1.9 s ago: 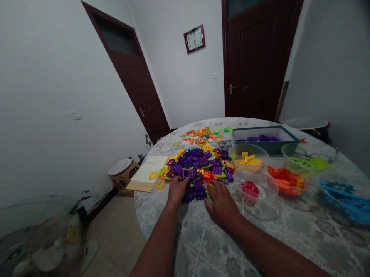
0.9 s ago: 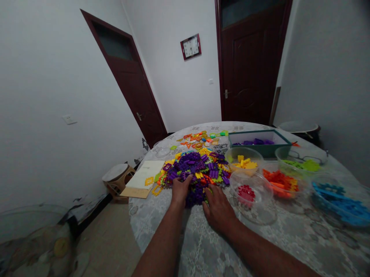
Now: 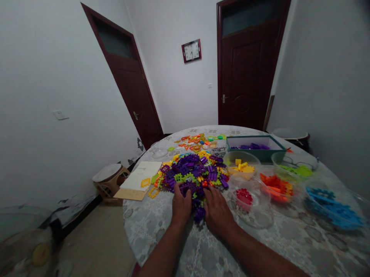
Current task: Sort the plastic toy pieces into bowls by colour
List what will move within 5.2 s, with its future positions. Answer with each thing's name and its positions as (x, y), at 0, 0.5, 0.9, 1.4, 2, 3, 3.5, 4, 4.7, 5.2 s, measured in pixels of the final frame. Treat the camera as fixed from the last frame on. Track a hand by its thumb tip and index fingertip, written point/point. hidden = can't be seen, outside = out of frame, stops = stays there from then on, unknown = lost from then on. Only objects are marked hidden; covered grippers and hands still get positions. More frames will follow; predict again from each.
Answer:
handful of mixed plastic toy pieces: (195, 195) (201, 190) (202, 188) (189, 188) (190, 186) (192, 188) (192, 186) (193, 190) (191, 183) (191, 183)
left hand: (189, 190)/(184, 184) (197, 185)/(194, 182) (197, 184)/(197, 180) unknown
right hand: (208, 203)/(204, 190) (212, 195)/(208, 186) (210, 184)/(208, 180) (191, 183)/(188, 177) (191, 184)/(190, 175) (186, 191)/(188, 177) (195, 185)/(190, 175) (197, 184)/(194, 171) (205, 179)/(202, 169) (202, 178)/(200, 170)

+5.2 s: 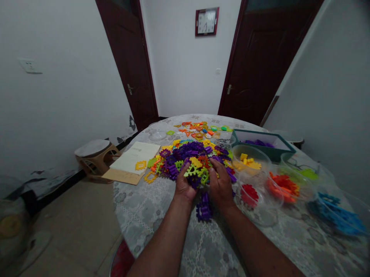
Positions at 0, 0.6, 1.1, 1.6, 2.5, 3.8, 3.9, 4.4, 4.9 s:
orange plastic toy piece: hidden (213, 158) (281, 163) hidden hidden hidden hidden hidden hidden
small yellow plastic toy piece: (195, 162) (200, 164) (201, 164) (201, 165) (201, 166) (203, 168) (202, 168) (205, 169) (226, 158)
left hand: (190, 163)/(190, 157) (190, 163)/(194, 157) (191, 163)/(195, 157) (192, 163)/(195, 158) (191, 164)/(198, 159) (193, 165)/(195, 162) stops
right hand: (212, 170)/(209, 160) (216, 167)/(211, 156) (289, 168)/(280, 163) (300, 171)/(287, 164) (209, 184)/(207, 175) (279, 168)/(276, 163) (255, 174)/(250, 167) (207, 176)/(206, 172) (232, 160)/(233, 165)

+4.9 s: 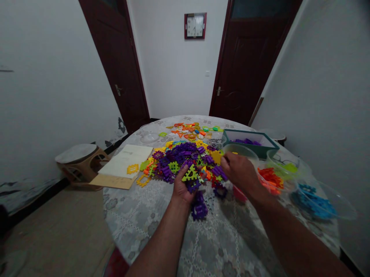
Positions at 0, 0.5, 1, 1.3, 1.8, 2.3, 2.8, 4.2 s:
lime green triangular toy piece: (190, 174) (188, 175) (186, 173) (207, 162) (286, 163) hidden hidden hidden
purple plastic toy piece: hidden hidden hidden (192, 179) (194, 182) (194, 183) (211, 172) hidden
lime green plastic toy piece: hidden hidden hidden hidden hidden hidden (195, 183) (221, 175)
left hand: (189, 166)/(189, 165) (190, 167)/(191, 165) (191, 168)/(193, 163) (190, 166)/(192, 164) (188, 166)/(191, 166) (191, 166)/(197, 166) (190, 166)/(193, 166) (192, 167)/(194, 163)
right hand: (224, 159)/(225, 163) (209, 173)/(200, 164) (193, 177)/(188, 172) (216, 166)/(211, 162) (291, 156)/(288, 155) (204, 195)/(196, 188) (219, 176)/(214, 173) (230, 177)/(225, 175)

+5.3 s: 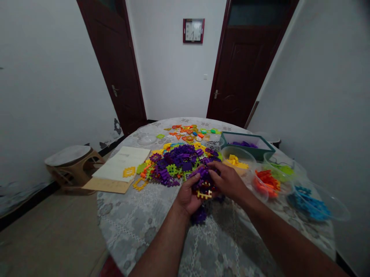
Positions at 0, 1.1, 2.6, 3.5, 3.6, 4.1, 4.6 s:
light purple square toy piece: hidden hidden hidden (218, 174) (219, 174) (241, 170) (262, 184)
yellow square frame piece: (204, 193) (199, 187) (201, 190) (200, 191) (200, 191) (200, 190) (197, 189)
left hand: (200, 174)/(203, 167) (196, 172)/(195, 169) (198, 173)/(200, 171) (199, 173)/(200, 167) (199, 173)/(199, 166) (193, 170)/(198, 166) (192, 171)/(199, 167)
right hand: (211, 171)/(205, 166) (235, 173)/(231, 165) (233, 230)/(226, 214) (224, 183)/(220, 174) (226, 181)/(222, 175) (249, 174)/(248, 167) (276, 194)/(268, 185)

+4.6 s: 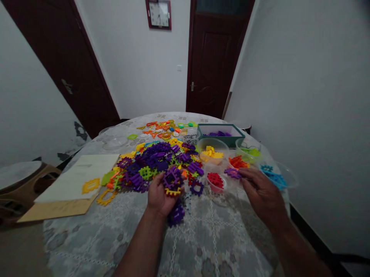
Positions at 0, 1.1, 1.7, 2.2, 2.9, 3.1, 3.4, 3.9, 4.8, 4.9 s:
light purple square toy piece: (232, 173) (237, 183) (227, 174) hidden hidden hidden hidden hidden hidden hidden
purple plastic toy piece: (172, 179) (172, 176) (173, 181) (175, 183) (179, 180) (193, 170) (215, 130) hidden hidden hidden
dark purple square frame piece: hidden hidden hidden hidden hidden (176, 187) (177, 187) (179, 184) (204, 155) (210, 136)
left hand: (166, 173)/(174, 166) (168, 172)/(172, 165) (170, 175)/(171, 166) (171, 176)/(173, 168) (172, 176)/(175, 168) (171, 176)/(175, 169) (173, 176)/(176, 169) (178, 178)/(176, 168) (172, 173)/(178, 170) (171, 172)/(179, 171)
right hand: (244, 180)/(238, 173) (249, 193)/(243, 187) (238, 178)/(233, 174) (221, 130)/(219, 124) (186, 177)/(185, 176) (200, 167)/(199, 165) (218, 132)/(217, 128) (189, 178)/(183, 176) (209, 152)/(207, 148) (214, 139)/(214, 135)

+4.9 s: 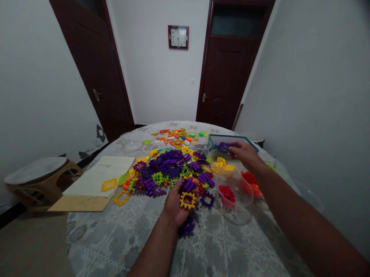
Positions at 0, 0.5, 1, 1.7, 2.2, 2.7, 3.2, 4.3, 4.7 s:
purple ridged toy piece: (189, 185) (193, 186) (200, 188) hidden hidden hidden hidden hidden hidden
dark purple plastic toy piece: hidden hidden hidden (192, 189) (198, 184) (231, 140) hidden hidden hidden
red plastic frame piece: hidden hidden hidden hidden hidden hidden hidden (188, 195) (207, 184)
left hand: (184, 179)/(190, 179) (189, 182)/(194, 180) (189, 180)/(195, 180) (189, 182)/(196, 183) (188, 181)/(194, 181) (180, 179)/(190, 181) (178, 179)/(189, 181) (176, 177)/(190, 180) (176, 176)/(190, 177)
right hand: (227, 150)/(227, 146) (205, 184)/(198, 177) (206, 191)/(202, 188) (229, 153)/(226, 150) (205, 181)/(202, 183) (233, 147)/(234, 141) (189, 212)/(182, 206) (199, 193)/(195, 189) (215, 185)/(208, 178)

